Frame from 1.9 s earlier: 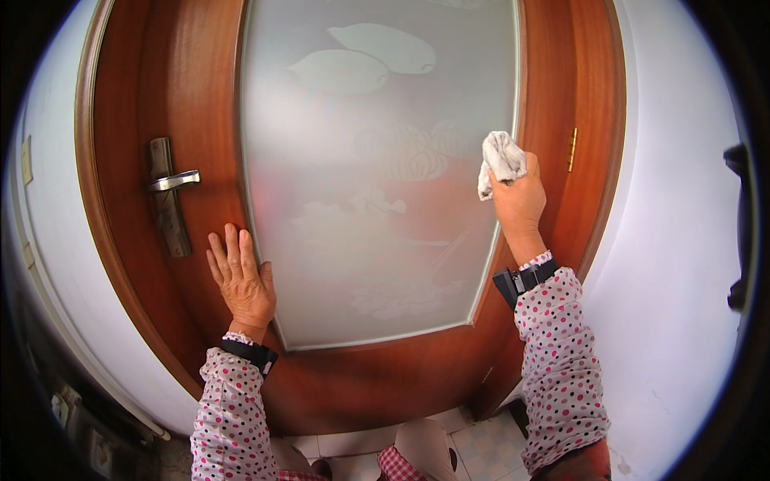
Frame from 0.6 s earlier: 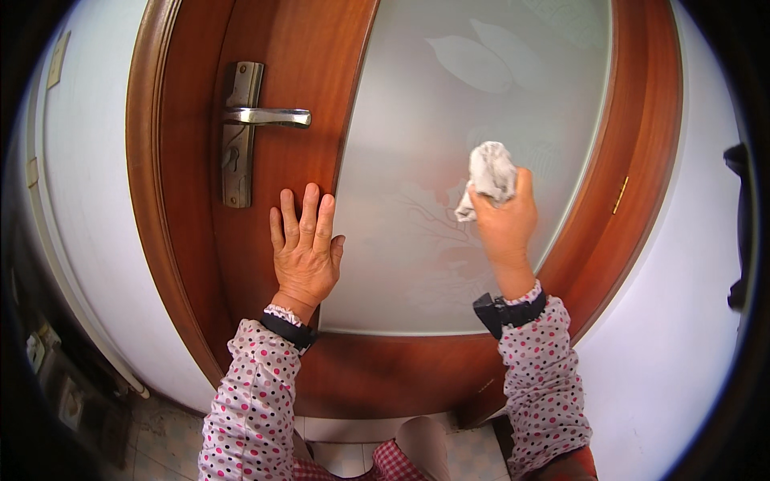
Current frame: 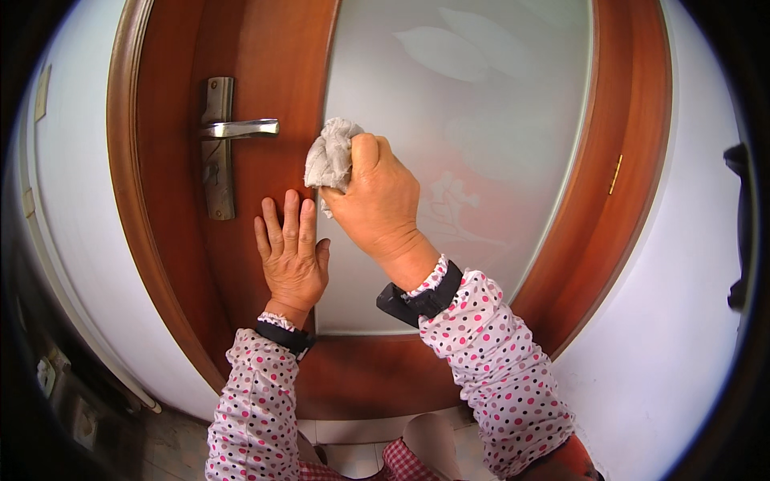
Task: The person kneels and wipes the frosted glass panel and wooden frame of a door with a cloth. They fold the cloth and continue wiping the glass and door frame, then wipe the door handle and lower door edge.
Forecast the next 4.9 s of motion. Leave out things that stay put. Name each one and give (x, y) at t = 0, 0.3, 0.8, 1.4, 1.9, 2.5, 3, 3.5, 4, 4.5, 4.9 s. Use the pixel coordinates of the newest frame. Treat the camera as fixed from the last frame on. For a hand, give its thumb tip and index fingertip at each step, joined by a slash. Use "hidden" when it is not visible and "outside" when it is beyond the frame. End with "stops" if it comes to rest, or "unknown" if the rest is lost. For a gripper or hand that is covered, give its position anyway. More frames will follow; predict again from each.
white cleaning cloth: (331, 156) (365, 177) (495, 210) (505, 224) (415, 188) (344, 203) (430, 204) (483, 230) (468, 222) (375, 177) (303, 162)
left hand: (321, 241)/(308, 199) (297, 249)/(285, 213) (292, 263)/(277, 234) (292, 262)/(278, 233) (304, 254)/(289, 220) (325, 275)/(320, 242) (280, 251)/(271, 226) (277, 260)/(269, 236) (280, 248)/(272, 222) (284, 230)/(275, 200) (283, 226)/(278, 194)
right hand: (322, 177)/(352, 156) (366, 188)/(387, 175) (483, 219)/(507, 209) (492, 230)/(512, 223) (401, 203)/(427, 193) (340, 221)/(362, 205) (421, 217)/(440, 202) (472, 239)/(495, 229) (456, 227)/(475, 217) (359, 192)/(385, 179) (297, 179)/(320, 164)

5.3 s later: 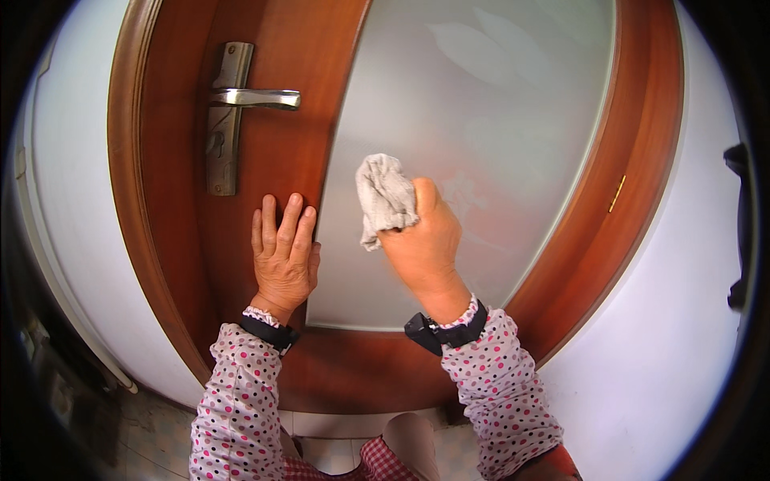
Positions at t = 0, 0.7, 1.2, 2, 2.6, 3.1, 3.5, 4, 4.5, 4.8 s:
white cleaning cloth: (385, 195) (516, 268) (525, 288) (406, 206) (438, 249) (525, 283) (544, 300) (527, 269) (386, 235) (390, 238)
left hand: (309, 244)/(311, 207) (293, 265)/(290, 236) unknown
right hand: (374, 207)/(406, 199) (507, 277)/(524, 264) (513, 295)/(534, 290) (380, 227)/(419, 206) (425, 258)/(454, 254) (514, 288)/(531, 280) (537, 305)/(550, 294) (512, 276)/(534, 270) (375, 257)/(405, 235) (380, 258)/(409, 240)

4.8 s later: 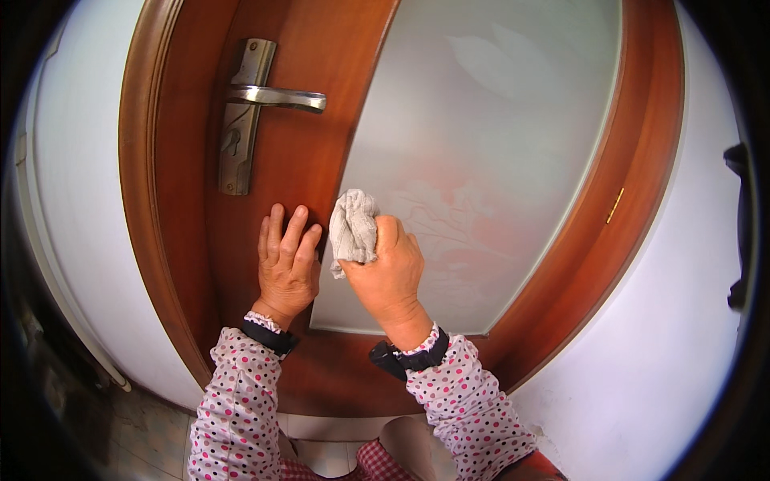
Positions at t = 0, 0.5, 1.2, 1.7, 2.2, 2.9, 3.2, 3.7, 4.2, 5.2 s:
white cleaning cloth: (354, 227) (452, 267) (508, 311) (473, 292) (395, 251) (385, 268) (445, 282) (485, 308) (495, 314) (338, 276)
left hand: (306, 249)/(318, 224) (289, 256)/(300, 230) (286, 259)/(298, 230) (289, 251)/(301, 224) (304, 252)/(318, 228) (295, 253)/(307, 228) (285, 253)/(297, 226) (280, 253)/(290, 225) (288, 256)/(300, 228) (310, 257)/(314, 230)
right hand: (344, 245)/(371, 230) (436, 273)/(462, 267) (501, 315)/(517, 305) (459, 295)/(481, 292) (373, 263)/(404, 255) (375, 274)/(400, 267) (431, 289)/(456, 280) (477, 312)/(494, 305) (486, 316)/(503, 309) (330, 283)/(350, 277)

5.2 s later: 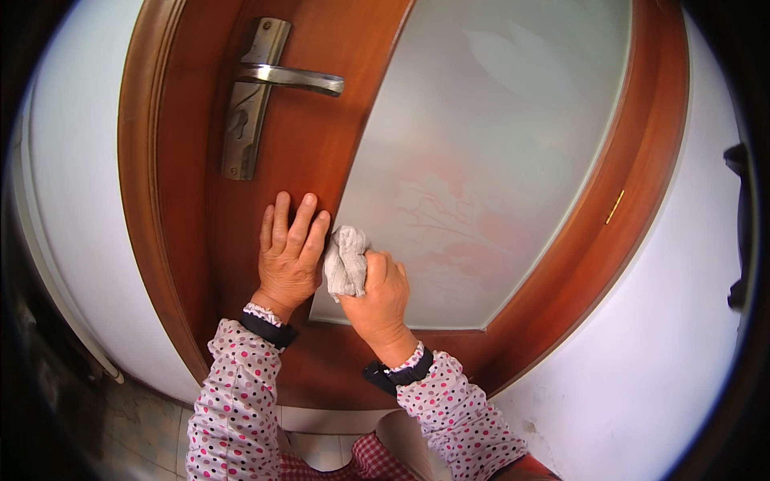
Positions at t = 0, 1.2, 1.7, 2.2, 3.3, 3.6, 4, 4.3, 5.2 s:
white cleaning cloth: (345, 261) (496, 314) (480, 303) (402, 283) (475, 305) (492, 314) (477, 317) (433, 308) (340, 314)
left hand: (317, 240)/(324, 212) (282, 237)/(296, 207) (295, 235)/(310, 208) (316, 237)/(327, 211) (285, 235)/(299, 204) (280, 235)/(297, 203) (288, 236)/(302, 206) (301, 236)/(317, 207) (304, 237)/(321, 208)
right hand: (337, 268)/(359, 261) (488, 317)/(503, 310) (469, 309)/(488, 306) (387, 291)/(410, 285) (462, 313)/(488, 301) (482, 318)/(504, 313) (465, 321)/(484, 319) (422, 307)/(437, 314) (336, 314)/(355, 311)

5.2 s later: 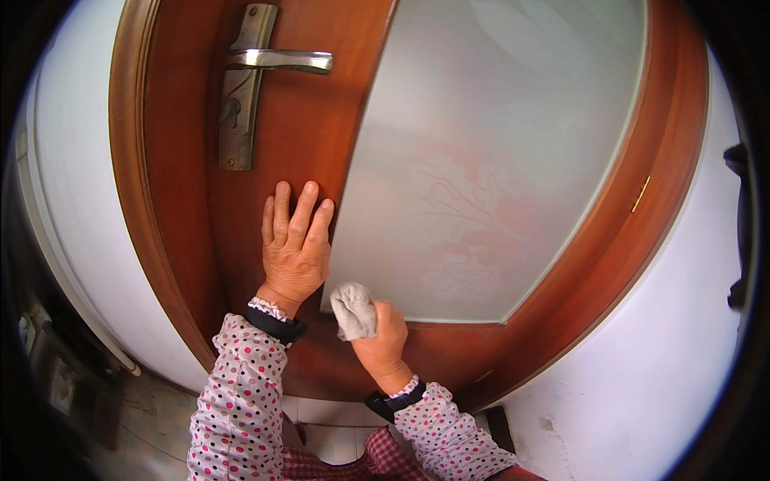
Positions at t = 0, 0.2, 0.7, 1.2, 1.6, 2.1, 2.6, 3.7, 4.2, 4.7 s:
white cleaning cloth: (353, 310) (391, 313) (474, 317) (504, 327) (485, 323) (393, 311) (344, 311) (502, 330) (511, 327) (576, 242)
left hand: (312, 231)/(327, 200) (306, 231)/(319, 200) (295, 231)/(306, 199) (295, 231)/(305, 200) (304, 233)/(317, 201) (323, 231)/(337, 201) (318, 230)/(330, 201) (295, 231)/(307, 199) (300, 233)/(313, 202) (300, 233)/(313, 201)
right hand: (349, 310)/(368, 307) (383, 313)/(406, 308) (463, 326)/(489, 312) (497, 332)/(516, 327) (471, 329)/(492, 326) (379, 308)/(395, 316) (340, 313)/(359, 311) (497, 333)/(518, 330) (509, 326)/(524, 332) (571, 245)/(590, 247)

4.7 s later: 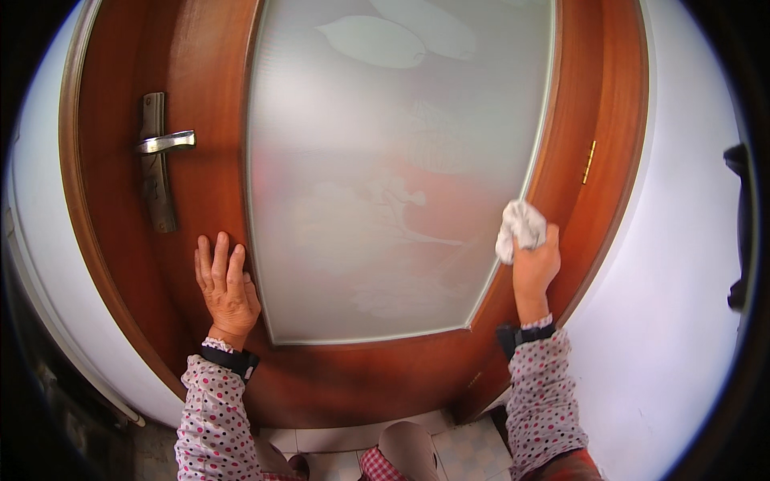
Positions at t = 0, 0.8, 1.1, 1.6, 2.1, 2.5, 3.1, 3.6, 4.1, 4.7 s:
white cleaning cloth: (521, 228) (468, 277) (456, 292) (400, 381) (364, 405) (349, 414) (325, 417) (220, 199) (208, 225) (217, 162)
left hand: (238, 273)/(239, 245) (239, 265)/(240, 239) (319, 382)/(322, 376) (321, 434)/(320, 431) (326, 434)/(325, 432) (327, 422)/(320, 412) (328, 428)/(311, 415) (210, 231)/(199, 198) (190, 253)/(185, 219) (201, 197)/(193, 159)
right hand: (515, 233)/(538, 230) (467, 280)/(483, 279) (453, 298)/(468, 287) (403, 397)/(401, 362) (371, 417)/(362, 395) (354, 416)/(348, 409) (338, 428)/(330, 430) (334, 426)/(329, 422) (334, 432)/(330, 426) (334, 437)/(330, 431)

